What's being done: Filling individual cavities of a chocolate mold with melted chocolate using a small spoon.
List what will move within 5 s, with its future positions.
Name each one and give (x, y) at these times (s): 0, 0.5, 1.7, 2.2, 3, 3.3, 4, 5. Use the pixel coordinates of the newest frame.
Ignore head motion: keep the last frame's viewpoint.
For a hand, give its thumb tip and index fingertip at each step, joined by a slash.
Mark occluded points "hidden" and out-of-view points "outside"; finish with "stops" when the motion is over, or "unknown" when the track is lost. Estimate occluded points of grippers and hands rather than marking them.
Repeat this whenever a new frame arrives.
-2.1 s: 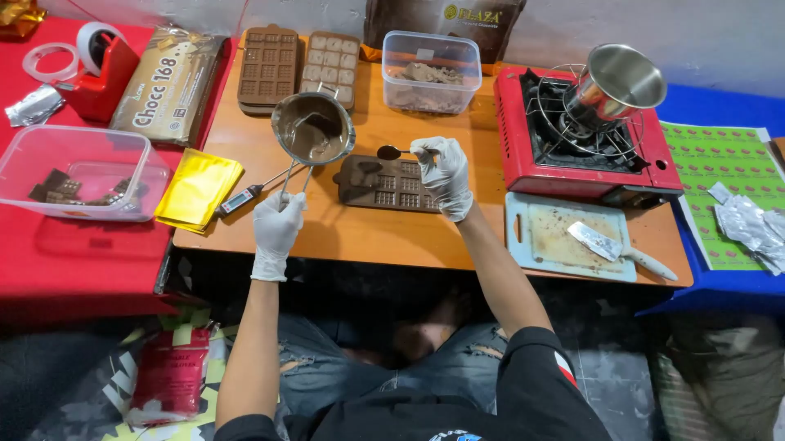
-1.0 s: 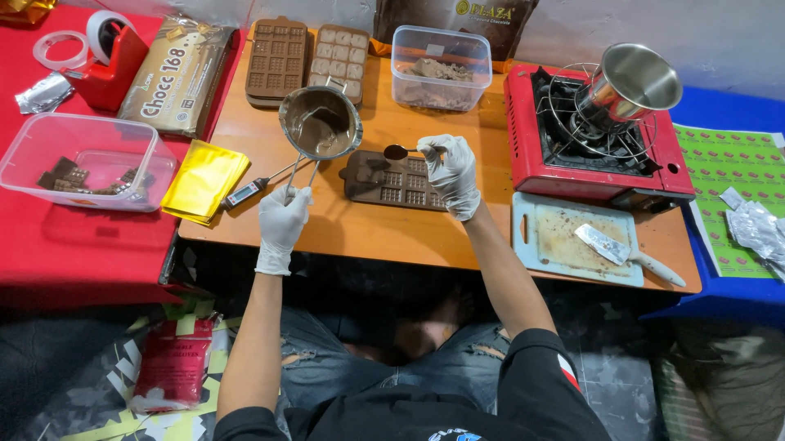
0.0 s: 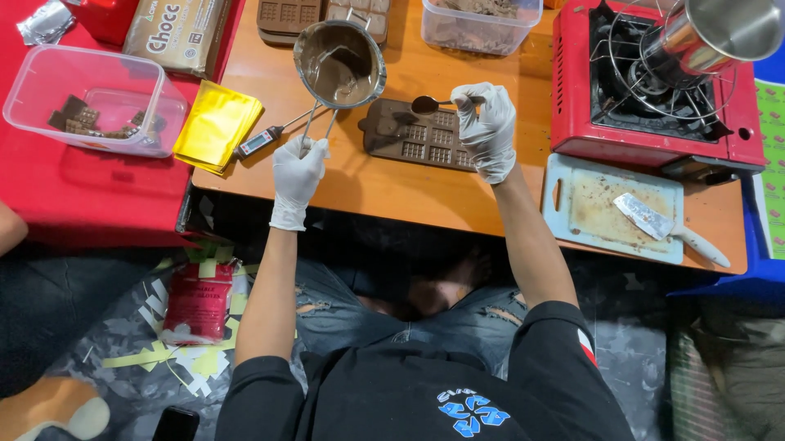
small metal spoon: (448, 103) (447, 99) (409, 46) (398, 68) (390, 76) (388, 79) (389, 86) (389, 75)
right hand: (453, 95)/(458, 96) (460, 89)/(463, 94) (440, 33)/(436, 31) (413, 61)/(414, 56) (399, 72)/(406, 64) (397, 73)/(402, 67) (394, 73)/(397, 73) (415, 57)/(413, 64)

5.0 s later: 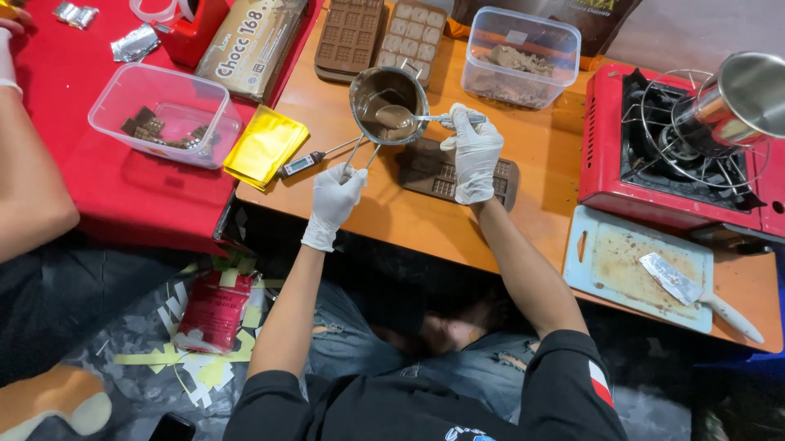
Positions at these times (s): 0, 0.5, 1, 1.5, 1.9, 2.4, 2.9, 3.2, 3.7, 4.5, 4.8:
small metal spoon: (427, 119) (421, 129) (445, 114) (488, 153) (487, 161) (487, 162) (493, 159) (482, 168) stops
right hand: (453, 106)/(450, 112) (431, 117)/(434, 121) (475, 105)/(474, 109) (517, 136)/(515, 141) (516, 149)/(515, 149) (506, 155)/(511, 154) (512, 162)/(517, 158) (495, 165)/(504, 163) (494, 165)/(502, 166) (487, 167)/(492, 168) (495, 163)/(496, 168)

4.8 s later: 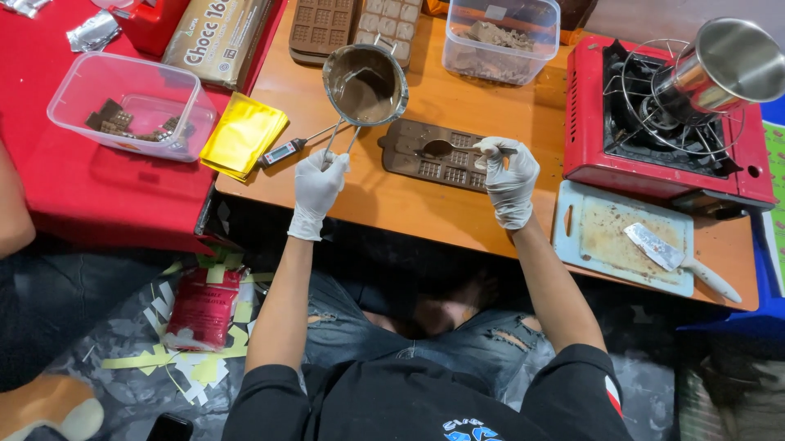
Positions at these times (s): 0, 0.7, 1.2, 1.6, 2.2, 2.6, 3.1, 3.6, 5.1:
small metal spoon: (467, 148) (465, 129) (467, 131) (459, 134) (463, 137) (463, 140) (464, 143) (465, 146) (465, 138)
right hand: (483, 140)/(485, 146) (469, 110)/(470, 116) (456, 127)/(467, 118) (447, 130)/(455, 129) (449, 133)/(457, 134) (451, 134)/(459, 134) (451, 134)/(458, 138) (451, 137)/(459, 140) (455, 129)/(463, 132)

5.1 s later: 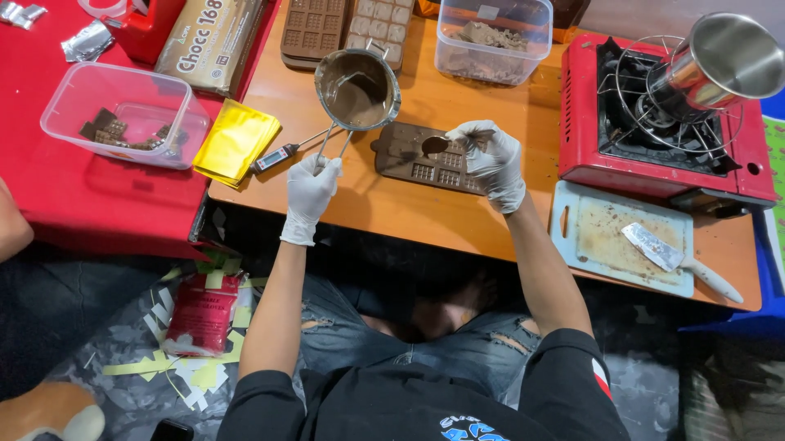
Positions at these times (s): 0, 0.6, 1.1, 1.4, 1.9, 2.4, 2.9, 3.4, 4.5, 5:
small metal spoon: (456, 140) (458, 137) (454, 139) (451, 139) (451, 139) (455, 140) (456, 140) (454, 143) (462, 131) (469, 126)
right hand: (446, 131)/(454, 133) (454, 126)/(464, 132) (447, 128)/(456, 131) (445, 129)/(454, 132) (445, 130)/(455, 133) (446, 130)/(453, 134) (445, 130)/(453, 134) (444, 134)/(449, 137) (468, 113)/(470, 123) (485, 102)/(491, 103)

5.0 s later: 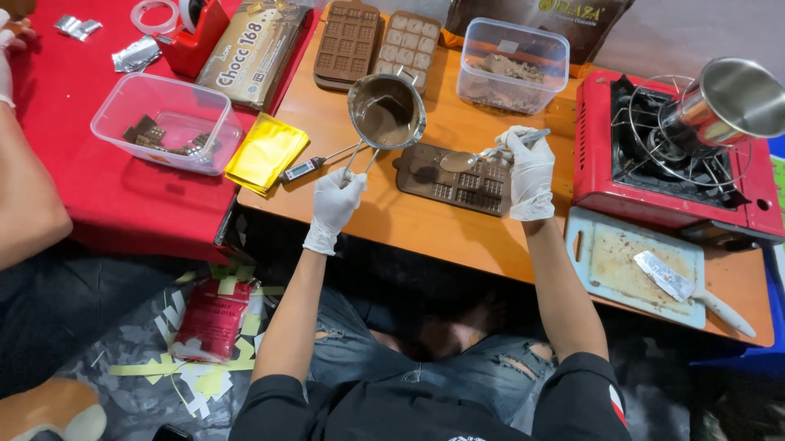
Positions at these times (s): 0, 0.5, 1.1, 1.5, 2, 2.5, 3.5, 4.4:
small metal spoon: (489, 152) (473, 117) (422, 118) (415, 125) (412, 127) (408, 133) (407, 138) (411, 128)
right hand: (506, 130)/(511, 132) (489, 101)/(499, 99) (425, 114)/(439, 113) (410, 118)/(423, 119) (407, 120)/(419, 122) (407, 126)/(417, 131) (411, 133)/(416, 136) (425, 122)/(434, 125)

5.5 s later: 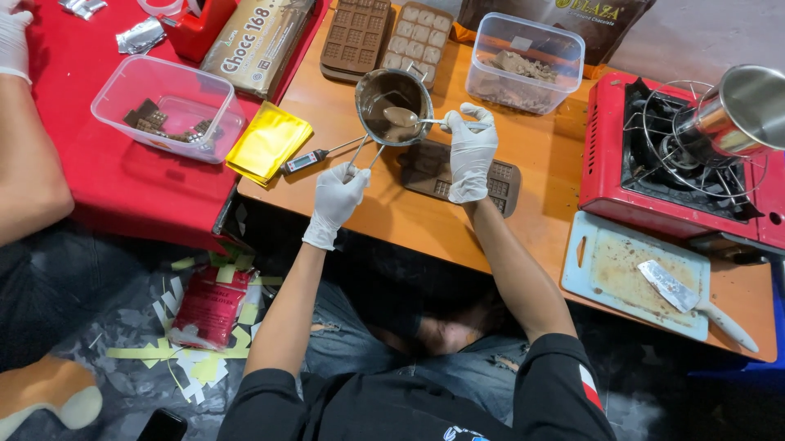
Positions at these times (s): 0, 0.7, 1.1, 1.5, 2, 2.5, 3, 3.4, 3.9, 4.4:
small metal spoon: (430, 121) (449, 111) (484, 120) (497, 154) (494, 167) (491, 171) (491, 173) stops
right hand: (445, 113)/(458, 107) (470, 102)/(471, 103) (514, 99)/(504, 110) (517, 137)/(517, 146) (510, 150)/(508, 159) (507, 156)/(506, 165) (501, 164)/(503, 169) (503, 164)/(510, 167) (499, 167)/(509, 166) (497, 169)/(508, 174)

